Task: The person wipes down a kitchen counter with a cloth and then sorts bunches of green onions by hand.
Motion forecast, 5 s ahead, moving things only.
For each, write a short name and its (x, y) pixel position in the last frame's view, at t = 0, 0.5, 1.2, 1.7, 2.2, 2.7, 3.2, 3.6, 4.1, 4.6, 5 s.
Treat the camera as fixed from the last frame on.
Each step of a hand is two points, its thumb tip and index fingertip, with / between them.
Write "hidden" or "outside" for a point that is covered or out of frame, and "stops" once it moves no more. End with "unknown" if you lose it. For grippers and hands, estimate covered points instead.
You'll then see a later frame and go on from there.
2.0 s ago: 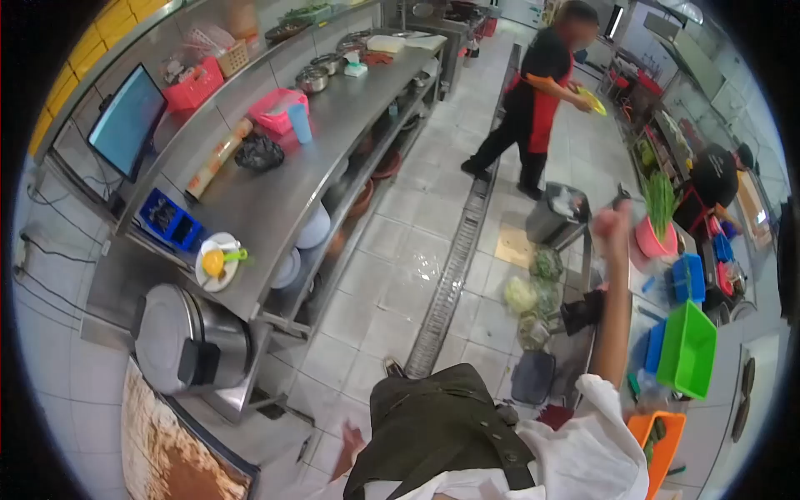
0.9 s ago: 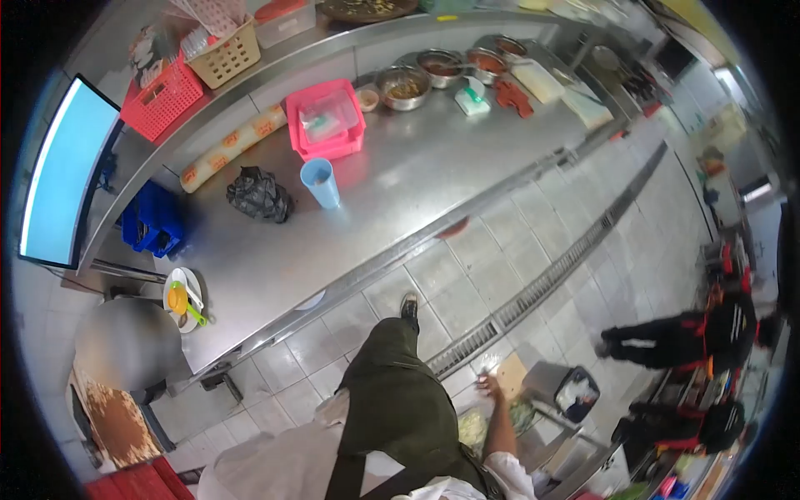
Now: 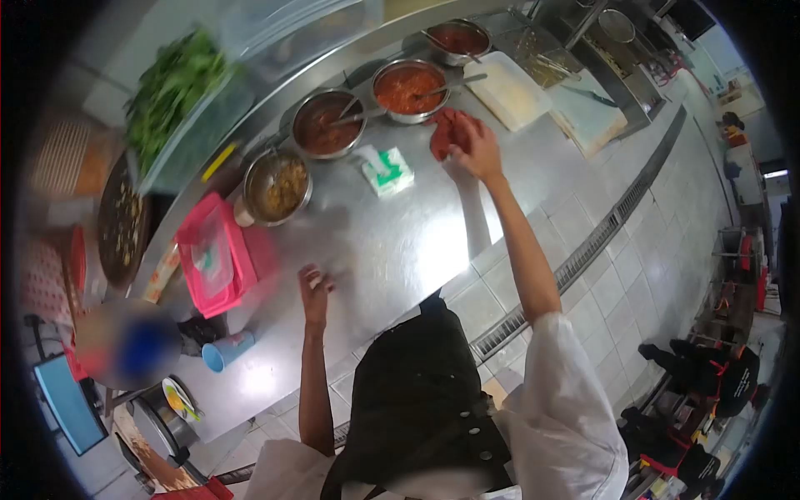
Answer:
red cloth: (448, 132) (454, 114) (460, 124) (376, 204) (541, 197) (500, 174) (593, 169) (630, 133) (666, 133) hidden hidden
steel bowl of yellowish-brown condiment: (276, 185) (277, 187) (277, 168) (277, 168) (277, 168) (277, 168) (277, 168) (277, 168) hidden hidden hidden
steel bowl of dark brown sauce: (329, 122) (329, 122) (329, 122) (340, 120) (335, 106) (335, 106) (335, 106) (335, 106) hidden hidden hidden
steel bowl of bright red chili sauce: (410, 90) (410, 90) (410, 90) (410, 90) (410, 90) (410, 90) (408, 81) (417, 73) (417, 73) hidden hidden
left hand: (327, 275)/(314, 266) (276, 221)/(265, 217) (308, 186)/(315, 186) (326, 138)/(319, 133) (426, 130)/(419, 125) (403, 106)/(404, 99) (386, 95)/(395, 94) (459, 163)/(455, 163) (682, 134)/(677, 146) unknown
right hand: (461, 141)/(465, 119) (450, 103)/(453, 90) (452, 137)/(459, 116) (366, 236)/(368, 207) (537, 207)/(537, 199) (453, 203)/(461, 189) (533, 186)/(540, 166) (560, 173)/(560, 155) (607, 264)/(595, 261) (635, 269)/(626, 267) (671, 286)/(664, 284)

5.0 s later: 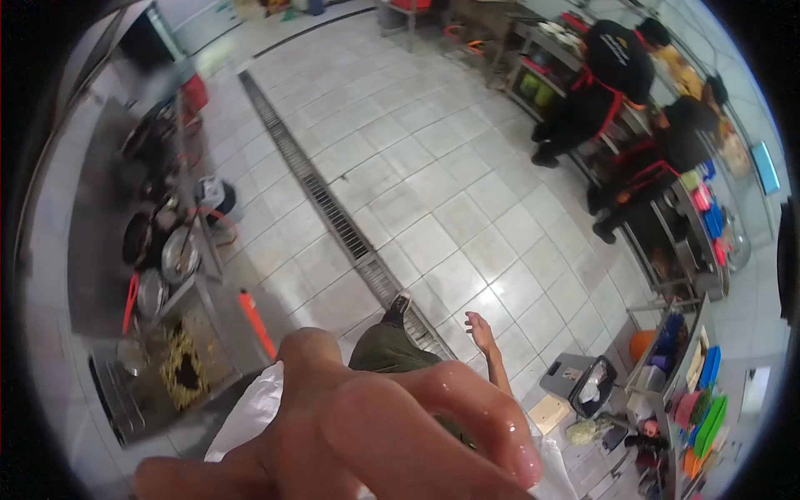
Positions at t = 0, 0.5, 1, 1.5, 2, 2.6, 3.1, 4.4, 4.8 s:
left hand: (431, 489)/(343, 456) (683, 81)/(677, 72) (767, 243)/(767, 249) (640, 301)/(620, 298) (629, 282)/(626, 278) (759, 310)/(757, 310) (678, 324)/(670, 322) (723, 350)/(722, 350) (709, 389)/(708, 391)
right hand: (470, 315)/(465, 315) (480, 342)/(476, 345) (510, 343)/(501, 337) (587, 383)/(578, 389) (743, 366)/(742, 373) (747, 300)/(748, 303) (724, 340)/(718, 345) (709, 388)/(709, 391) (706, 395)/(704, 400)

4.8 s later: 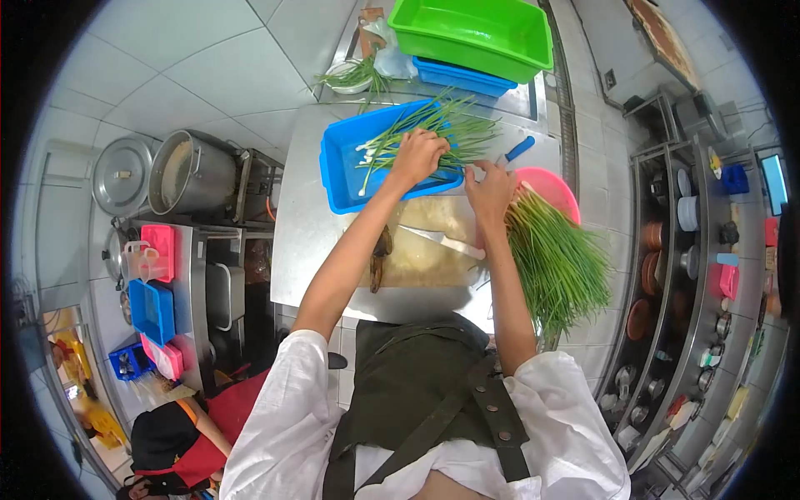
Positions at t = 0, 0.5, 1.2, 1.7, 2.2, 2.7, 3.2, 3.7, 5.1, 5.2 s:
bunch of green onions with clean white bulbs: (422, 137) (410, 141) (417, 142) (417, 142) (417, 142) (414, 143) (422, 136) (421, 132) (429, 112) (434, 105)
left hand: (441, 149)/(445, 146) (424, 153)/(428, 146) (415, 190)/(422, 175) (318, 283)/(311, 273) (350, 378)/(332, 377) (367, 386)/(349, 390) (373, 401)/(356, 415) (389, 396)/(373, 410) (295, 436)/(253, 445) (310, 442)/(269, 453)
right hand: (473, 171)/(483, 164) (430, 157)/(430, 148) (518, 373)/(503, 370) (564, 342)/(560, 347) (519, 173)/(512, 155) (437, 155)/(432, 138) (375, 173)/(364, 167) (390, 144)/(384, 135) (395, 123)/(391, 123) (397, 109)/(390, 111)

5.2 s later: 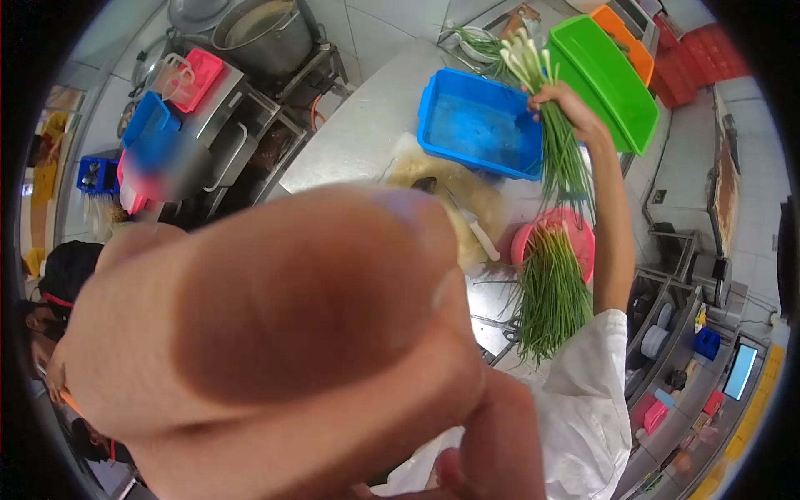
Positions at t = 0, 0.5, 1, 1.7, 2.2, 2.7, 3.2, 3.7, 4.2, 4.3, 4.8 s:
bunch of green onions with clean white bulbs: (554, 116) (594, 178) (580, 202) (522, 217) (496, 190) (477, 180) (475, 200) (461, 214) (469, 208) (475, 215) (500, 266)
left hand: (402, 341)/(400, 334) (493, 400)/(519, 400) (397, 287)/(386, 265) (536, 201)/(536, 177) (523, 187)/(531, 176) (494, 153)/(507, 148) (503, 184)/(513, 177) (493, 183)/(503, 178) (497, 187)/(508, 183) (502, 195)/(514, 192) (531, 241)/(537, 238)
right hand: (537, 98)/(525, 95) (633, 141)/(620, 108) (647, 189)/(635, 163) (555, 200)/(546, 186) (518, 170)/(543, 158) (493, 231)/(501, 221) (492, 239)/(499, 228) (493, 273)/(498, 267) (466, 273)/(473, 269) (473, 279)/(477, 277) (501, 360)/(499, 363)

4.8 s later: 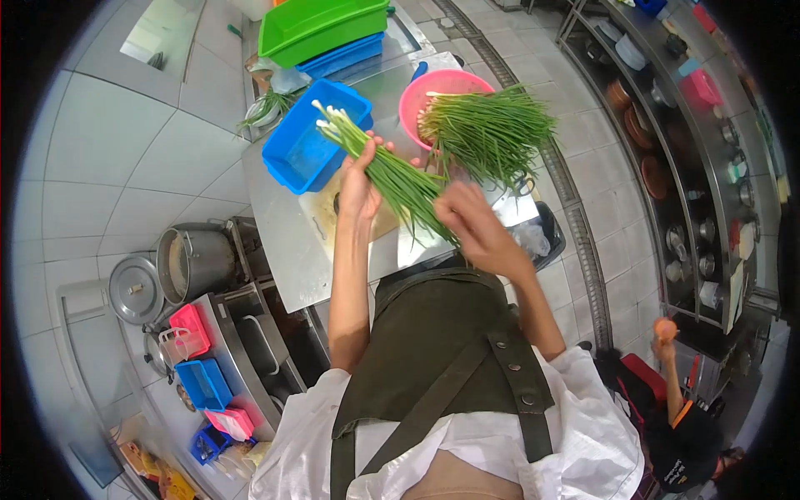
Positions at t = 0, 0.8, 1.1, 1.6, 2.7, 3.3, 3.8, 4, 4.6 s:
bunch of green onions with clean white bulbs: (394, 175) (451, 166) (487, 151) (517, 157) (500, 149) (489, 144) (494, 144) (474, 144) (510, 159)
left hand: (369, 141)/(374, 135) (415, 122)/(417, 116) (477, 128)/(479, 119) (508, 128)/(504, 118) (459, 104)/(471, 103) (436, 104)/(450, 100) (422, 110)/(432, 106) (419, 113)/(429, 110) (442, 117)/(459, 119)
right hand: (453, 214)/(457, 217) (579, 225)/(580, 211) (520, 198)/(516, 184) (533, 189)/(539, 190) (591, 243)/(594, 236) (587, 212)/(595, 188) (573, 203)/(578, 193) (570, 223)/(573, 216) (558, 295)/(561, 284)

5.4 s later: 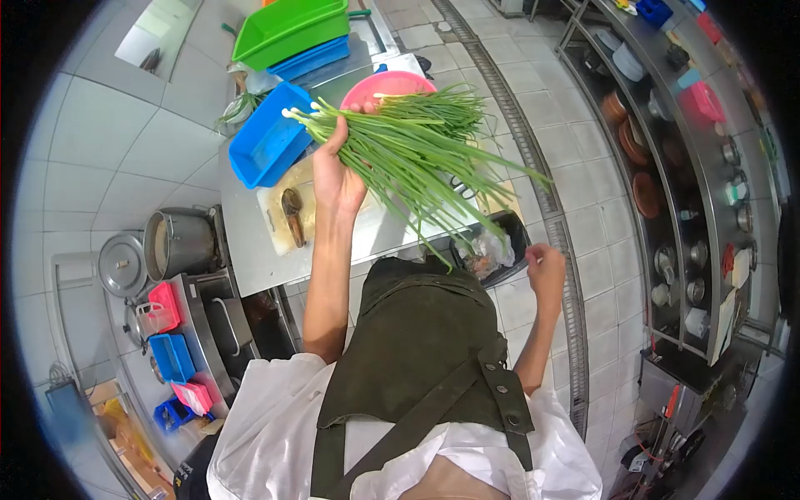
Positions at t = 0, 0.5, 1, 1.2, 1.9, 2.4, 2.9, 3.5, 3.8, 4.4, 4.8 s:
bunch of green onions with clean white bulbs: (390, 152) (396, 163) (402, 174) (401, 171) (358, 158) (329, 149) (307, 163) (238, 177) (223, 181) (231, 189) (243, 200)
left hand: (338, 120)/(351, 108) (342, 121)/(352, 96) (346, 123)/(362, 96) (346, 125)/(367, 95) (328, 131)/(334, 106) (314, 129)/(321, 114) (292, 141)/(295, 133) (211, 158)/(209, 142) (201, 167)/(197, 149) (206, 171)/(208, 148) (213, 171)/(232, 140)
right hand: (527, 256)/(531, 244) (478, 261)/(474, 245) (430, 255)/(437, 229) (434, 248)/(439, 227) (415, 202)/(416, 191) (356, 187)/(367, 174) (378, 261)/(381, 257) (431, 193)/(439, 183) (238, 192)/(228, 185) (240, 183)/(234, 176) (234, 197)/(229, 166)

